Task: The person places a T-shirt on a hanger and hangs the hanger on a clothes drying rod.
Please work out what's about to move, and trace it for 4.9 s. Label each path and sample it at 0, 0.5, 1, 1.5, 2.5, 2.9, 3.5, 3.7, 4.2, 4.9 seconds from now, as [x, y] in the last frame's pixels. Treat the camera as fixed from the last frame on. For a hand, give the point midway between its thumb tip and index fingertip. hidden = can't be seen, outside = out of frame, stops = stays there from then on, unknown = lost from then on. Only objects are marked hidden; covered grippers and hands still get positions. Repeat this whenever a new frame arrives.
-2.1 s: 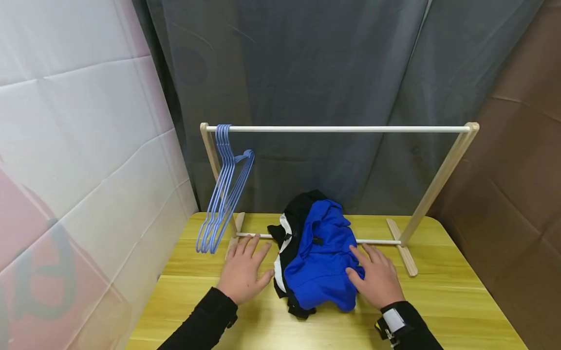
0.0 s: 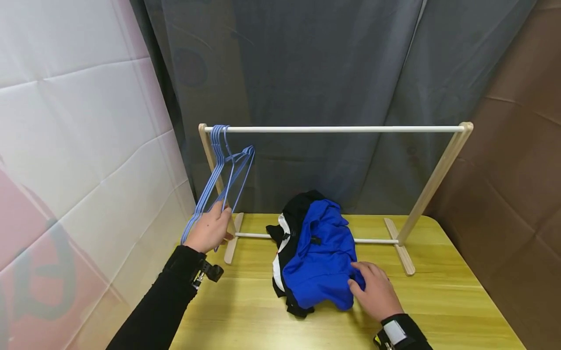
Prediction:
blue T-shirt: [320, 258] [320, 258] [320, 258] [320, 258] [320, 258] [316, 261] [328, 260] [334, 262] [338, 260] [339, 260]
light blue hanger: [234, 179] [234, 179] [250, 173] [280, 199] [289, 214] [290, 215] [283, 210] [282, 210] [291, 215] [298, 215]
left hand: [236, 212] [236, 208] [238, 213] [257, 235] [264, 246] [264, 246] [257, 235] [256, 235] [264, 239] [269, 239]
right hand: [357, 271] [357, 271] [356, 273] [347, 255] [323, 218] [321, 221] [348, 205] [359, 199] [367, 196] [369, 201]

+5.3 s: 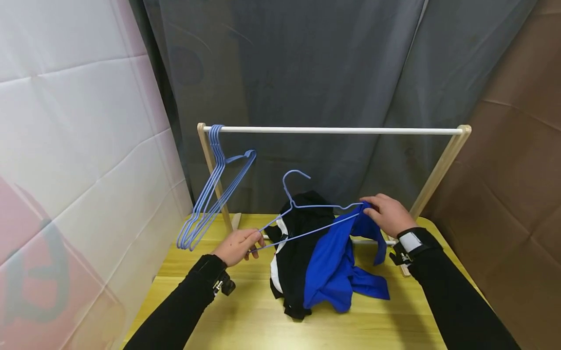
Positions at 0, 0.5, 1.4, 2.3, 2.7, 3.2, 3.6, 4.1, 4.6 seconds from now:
light blue hanger: [298, 217] [297, 217] [308, 219] [317, 223] [321, 223] [327, 215] [325, 216] [329, 216] [350, 215]
left hand: [268, 241] [267, 242] [274, 241] [289, 241] [292, 235] [314, 245] [334, 253] [318, 263] [296, 261]
right hand: [371, 205] [375, 203] [355, 208] [322, 216] [328, 216] [336, 212] [332, 211] [337, 213] [357, 211]

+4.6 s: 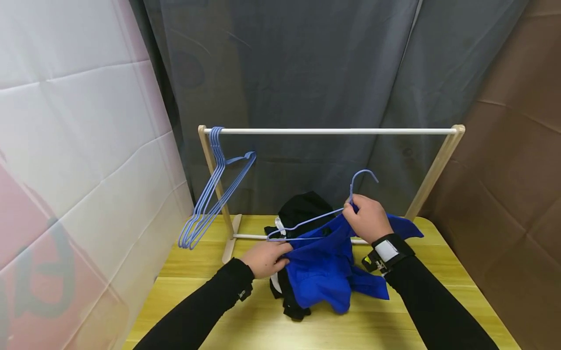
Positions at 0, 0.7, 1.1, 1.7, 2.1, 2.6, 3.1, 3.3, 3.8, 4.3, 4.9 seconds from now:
blue T-shirt: [330, 261] [323, 262] [322, 262] [320, 265] [322, 263] [321, 260] [322, 256] [323, 256] [322, 251] [324, 249] [326, 244]
light blue hanger: [348, 214] [356, 218] [356, 218] [346, 220] [334, 222] [330, 223] [336, 219] [335, 218] [332, 213] [322, 209] [333, 198]
left hand: [296, 259] [285, 257] [282, 254] [292, 248] [309, 246] [313, 230] [305, 240] [304, 240] [296, 234] [288, 230] [303, 230]
right hand: [354, 210] [364, 212] [366, 214] [355, 217] [342, 221] [337, 221] [341, 215] [340, 212] [363, 214] [387, 217] [382, 201]

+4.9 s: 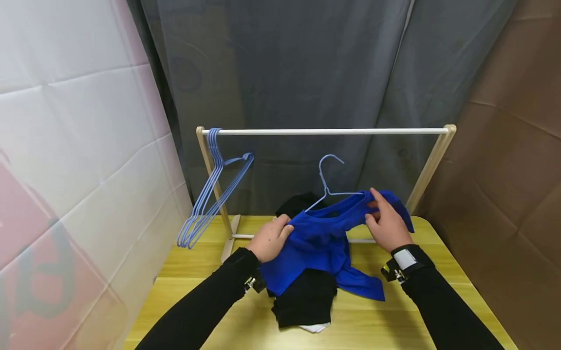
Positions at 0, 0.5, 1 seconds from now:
blue T-shirt: [323, 243] [340, 239] [367, 227]
light blue hanger: [329, 197] [363, 181] [398, 162]
left hand: [300, 229] [340, 226] [390, 206]
right hand: [377, 200] [387, 178] [410, 155]

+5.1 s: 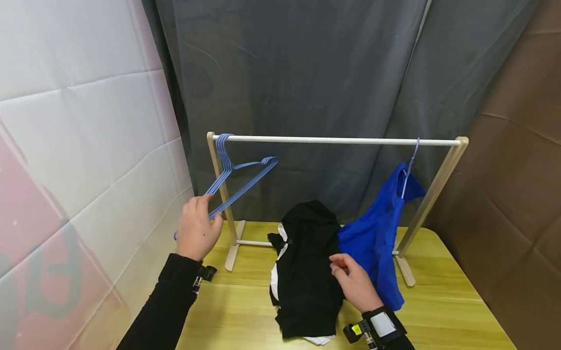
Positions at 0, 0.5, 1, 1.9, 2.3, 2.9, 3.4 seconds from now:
light blue hanger: hidden hidden [244, 178] [251, 180] [252, 181] [267, 197] [272, 208]
left hand: [222, 205] [211, 204] [215, 202] [240, 208] [243, 209] [244, 226] [249, 236]
right hand: [338, 262] [336, 263] [337, 265] [336, 269] [337, 265] [326, 255] [302, 230]

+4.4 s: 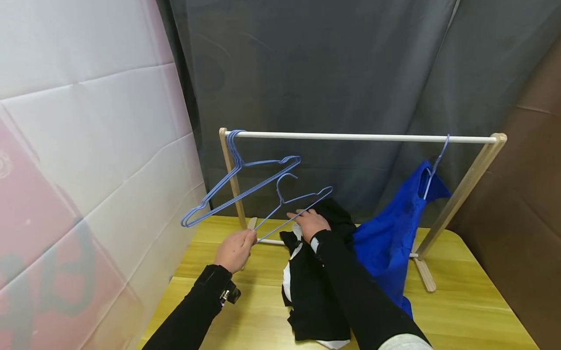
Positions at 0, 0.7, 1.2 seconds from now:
black T-shirt: [314, 272] [321, 277] [327, 273]
right hand: [301, 220] [327, 216] [350, 198]

